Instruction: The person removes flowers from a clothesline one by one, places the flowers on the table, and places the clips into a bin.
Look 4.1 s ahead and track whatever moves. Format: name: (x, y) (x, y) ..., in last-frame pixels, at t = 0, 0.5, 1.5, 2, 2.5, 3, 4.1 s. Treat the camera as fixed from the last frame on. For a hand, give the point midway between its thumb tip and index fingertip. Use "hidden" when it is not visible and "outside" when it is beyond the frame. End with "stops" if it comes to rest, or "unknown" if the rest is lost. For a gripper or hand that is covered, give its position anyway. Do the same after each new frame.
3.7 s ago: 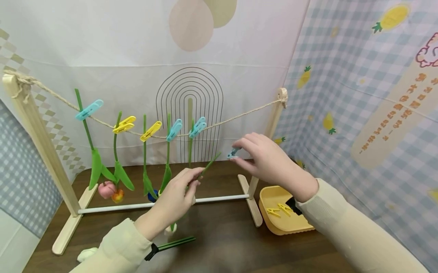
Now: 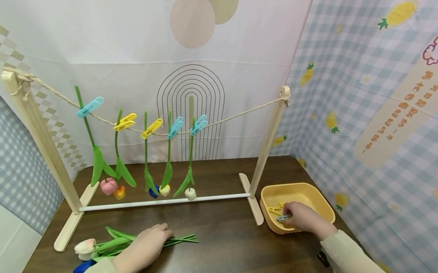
white tulip: (126, 240) (136, 231) (126, 241) (118, 241) stops
left hand: (169, 240) (169, 240) (168, 239) (178, 229) (188, 204) (191, 183) (197, 156)
right hand: (285, 219) (286, 220) (286, 218) (276, 201) (251, 180) (226, 148) (203, 124)

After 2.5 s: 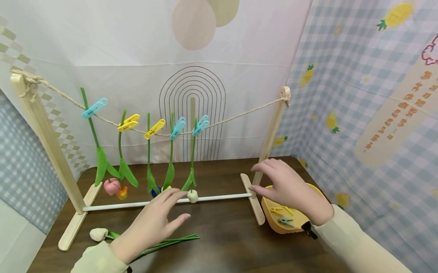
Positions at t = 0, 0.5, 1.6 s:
left hand: (190, 204) (193, 182) (198, 156)
right hand: (253, 180) (227, 147) (205, 124)

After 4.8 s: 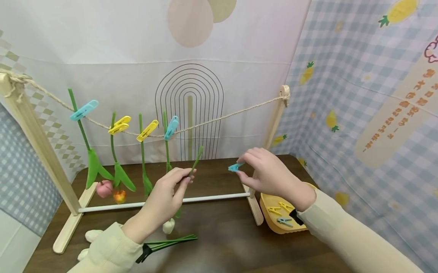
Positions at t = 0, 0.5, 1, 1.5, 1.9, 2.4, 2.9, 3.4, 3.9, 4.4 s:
white tulip: (182, 190) (178, 198) (167, 212) (138, 231) (135, 241) (131, 244) (131, 244) (131, 245) (141, 251) (141, 251)
blue clothespin: (235, 168) (256, 180) (281, 189) (297, 199) (298, 203) (298, 205) (298, 205) (298, 206) (298, 209) hidden
left hand: (195, 177) (197, 192) (192, 209) (184, 224) (175, 238) (173, 239) (172, 240) (172, 240) (178, 236) (183, 219)
right hand: (240, 170) (259, 181) (283, 190) (298, 199) (300, 203) (300, 205) (301, 206) (302, 207) (292, 195) (265, 190)

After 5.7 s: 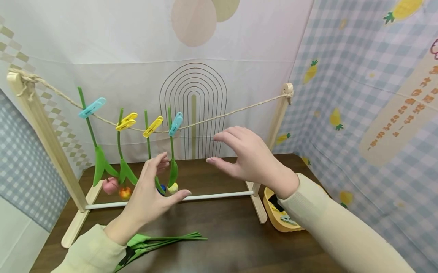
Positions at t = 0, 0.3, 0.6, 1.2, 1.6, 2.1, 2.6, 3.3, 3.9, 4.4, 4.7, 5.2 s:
pale yellow tulip: (173, 159) (173, 159) (173, 159) (175, 160) (174, 163) (173, 164) (172, 166) (168, 170) (168, 177) (163, 187) (163, 194) (146, 219)
blue clothespin: (176, 124) (176, 124) (176, 124) (176, 128) (178, 132) (177, 138) (176, 135) (190, 137) (203, 150) (221, 167) (236, 176) (266, 184)
left hand: (180, 173) (180, 164) (181, 156) (180, 151) (179, 153) (178, 156) (177, 158) (174, 163) (175, 171) (179, 179) (181, 187) (181, 211)
right hand: (213, 150) (201, 140) (187, 130) (178, 120) (179, 122) (178, 132) (184, 134) (196, 138) (206, 151) (228, 169) (240, 176) (270, 187)

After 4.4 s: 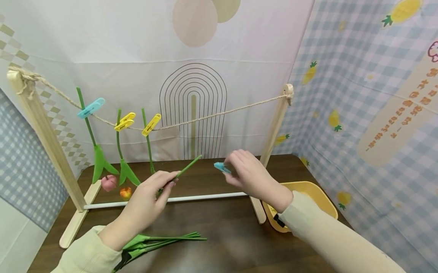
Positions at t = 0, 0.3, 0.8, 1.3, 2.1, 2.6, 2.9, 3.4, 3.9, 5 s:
pale yellow tulip: (164, 186) (164, 193) (148, 217) (142, 240) (143, 250) (147, 257) (153, 261) (152, 266) stops
blue clothespin: (221, 167) (236, 176) (266, 184) (287, 191) (292, 200) (293, 201) (293, 202) (293, 202) hidden hidden
left hand: (180, 179) (182, 187) (181, 210) (175, 232) (175, 246) (176, 249) (175, 251) (180, 252) (182, 235) (165, 186)
right hand: (228, 169) (240, 176) (270, 187) (290, 192) (293, 200) (294, 202) (294, 202) (294, 202) (279, 189) (221, 165)

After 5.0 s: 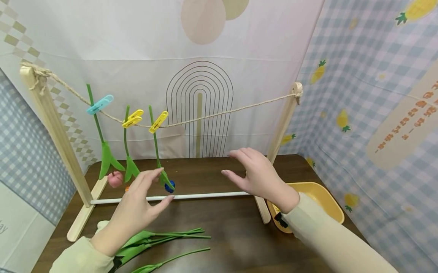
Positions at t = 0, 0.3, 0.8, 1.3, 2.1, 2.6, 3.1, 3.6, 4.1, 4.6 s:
blue tulip: (158, 158) (158, 158) (158, 158) (159, 159) (158, 158) (158, 157) (160, 160) (162, 166) (171, 180) (158, 204)
yellow clothespin: (159, 121) (159, 121) (159, 121) (159, 121) (157, 134) (154, 137) (155, 131) (171, 127) (215, 155) (254, 166)
left hand: (170, 183) (163, 167) (163, 152) (162, 149) (161, 152) (161, 155) (165, 161) (166, 165) (176, 179) (175, 199)
right hand: (227, 164) (212, 155) (183, 136) (169, 120) (163, 132) (162, 137) (164, 133) (177, 131) (219, 156) (255, 167)

